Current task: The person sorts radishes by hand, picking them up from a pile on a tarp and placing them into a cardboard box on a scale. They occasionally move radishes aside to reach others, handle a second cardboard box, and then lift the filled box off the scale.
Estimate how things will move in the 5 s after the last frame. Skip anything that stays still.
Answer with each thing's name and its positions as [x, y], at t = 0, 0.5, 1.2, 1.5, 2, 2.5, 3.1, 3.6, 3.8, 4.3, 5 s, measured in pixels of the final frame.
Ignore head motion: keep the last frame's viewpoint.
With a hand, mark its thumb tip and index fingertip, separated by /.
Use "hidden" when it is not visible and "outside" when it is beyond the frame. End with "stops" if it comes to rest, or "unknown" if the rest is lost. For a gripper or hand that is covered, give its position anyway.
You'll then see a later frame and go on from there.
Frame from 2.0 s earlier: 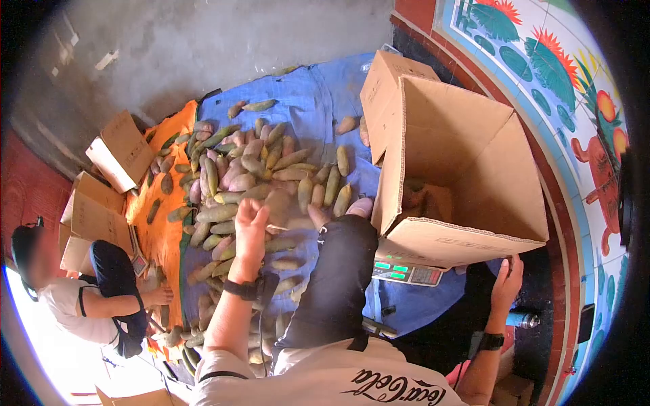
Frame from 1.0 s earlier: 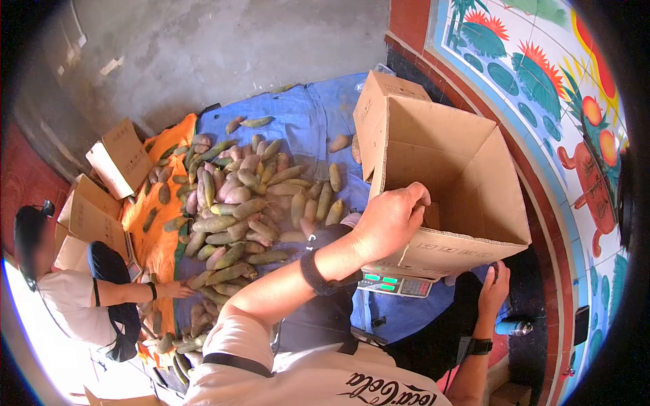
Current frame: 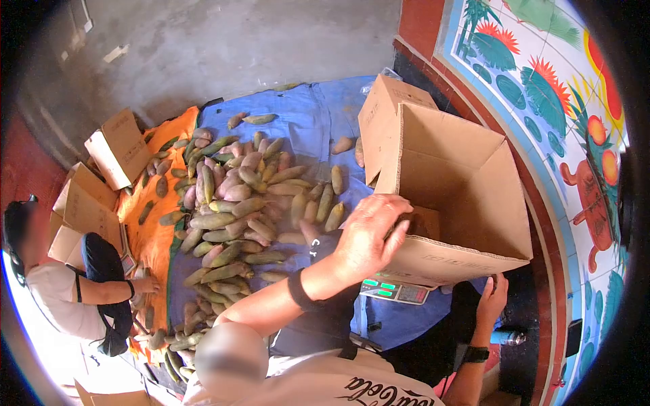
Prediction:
small pale green radish: [274, 276] [274, 276] [274, 276] [274, 276] [274, 276] [265, 285] [246, 276] [250, 285] stops
small brownish green radish: [283, 292] [283, 292] [283, 292] [283, 292] [283, 292] [288, 298] [255, 285] [262, 291] [262, 291] [262, 291] hidden
slender green radish: hidden hidden hidden hidden hidden hidden [267, 344] [267, 344] [269, 345] [270, 346] [266, 321]
left hand: [404, 223]/[406, 206] [293, 221]/[294, 216] [262, 285]/[259, 289] [262, 302]/[263, 300] [282, 311]/[279, 306] [288, 312]/[286, 306] [243, 293]/[236, 285] [273, 333]/[270, 328] [273, 333]/[269, 325] [276, 340]/[268, 329] [269, 306]/[263, 291]

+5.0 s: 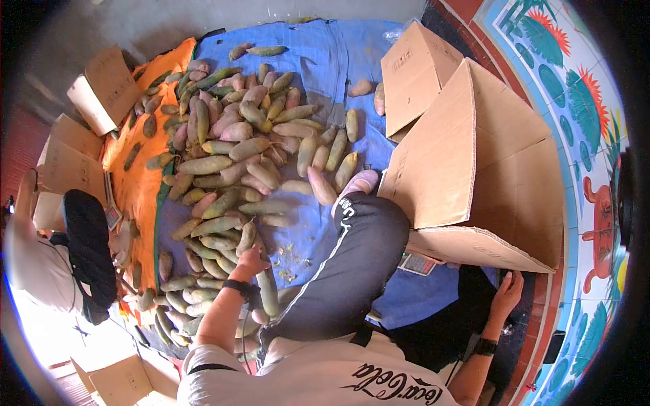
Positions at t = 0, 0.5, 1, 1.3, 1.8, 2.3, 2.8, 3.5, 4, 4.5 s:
slender green radish: [267, 288] [263, 249] [265, 231] [265, 231] [265, 231] [265, 231] hidden hidden hidden hidden
left hand: [268, 267]/[261, 249] [255, 230]/[240, 210] [242, 217]/[230, 206] [247, 219]/[233, 207] [256, 217]/[238, 201] [252, 219]/[230, 200] [246, 222]/[225, 205] [318, 179]/[314, 162] [390, 257]/[384, 198] [384, 256]/[377, 203]

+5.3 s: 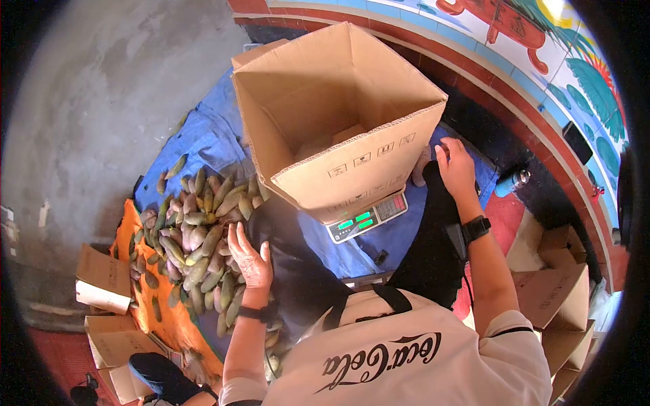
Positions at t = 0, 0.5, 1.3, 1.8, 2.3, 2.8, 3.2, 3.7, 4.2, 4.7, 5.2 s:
left hand: [265, 243]/[238, 223] [273, 241]/[246, 220] [271, 230]/[243, 206] [273, 214]/[265, 202] [277, 206]/[270, 198] [280, 205]/[260, 183] [279, 205]/[260, 186] [267, 207]/[249, 186] [244, 287]/[230, 281] [267, 310]/[257, 307] [265, 301]/[256, 296]
right hand: [440, 148]/[444, 141] [434, 150]/[438, 143] [427, 152]/[431, 146] [427, 151]/[432, 145] [427, 151]/[433, 142] [427, 149]/[432, 139] [423, 147]/[427, 137] [426, 148]/[432, 137] [431, 147]/[434, 136] [445, 148]/[446, 135] [452, 147]/[453, 137]

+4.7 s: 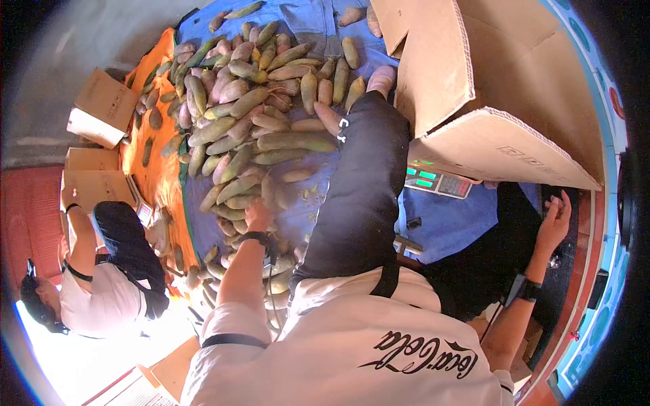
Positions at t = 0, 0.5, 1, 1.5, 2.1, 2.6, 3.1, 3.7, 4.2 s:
dusty olive radish: hidden hidden hidden hidden [259, 222] [260, 179] hidden hidden hidden
left hand: [272, 209]/[262, 199] [276, 198]/[268, 187] [282, 190]/[273, 172] [276, 184]/[273, 182] [264, 226]/[262, 223] [262, 192]/[260, 190] outside [313, 90]/[314, 73] [270, 165]/[269, 155]

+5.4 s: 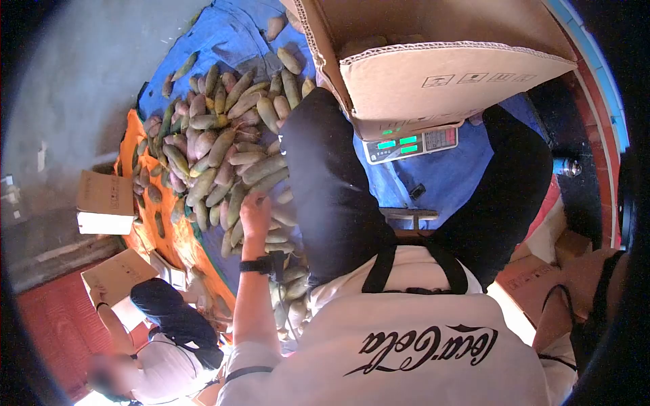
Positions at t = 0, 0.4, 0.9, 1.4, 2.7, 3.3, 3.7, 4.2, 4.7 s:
thick dusty green radish: hidden hidden hidden hidden hidden [253, 211] [214, 180] outside hidden
left hand: [267, 199]/[264, 195] [269, 209]/[266, 205] [277, 238]/[276, 237] [303, 236]/[294, 228] [259, 226]/[256, 218] [269, 218]/[263, 212] [205, 185]/[201, 184] [227, 23]/[194, 7] [228, 136]/[211, 126]

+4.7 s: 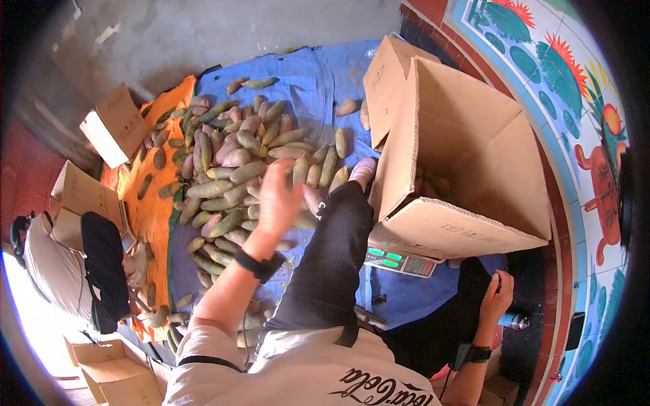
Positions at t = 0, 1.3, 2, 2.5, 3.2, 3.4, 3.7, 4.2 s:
long green radish: hidden [288, 214] [289, 235] [323, 121] [461, 192] [460, 195] hidden hidden
left hand: [297, 179]/[291, 162] [266, 231]/[251, 214] [276, 242]/[275, 254] [268, 180]/[258, 168] [457, 191]/[463, 167] [452, 176]/[456, 166] [449, 169]/[454, 145] [320, 174]/[316, 164]

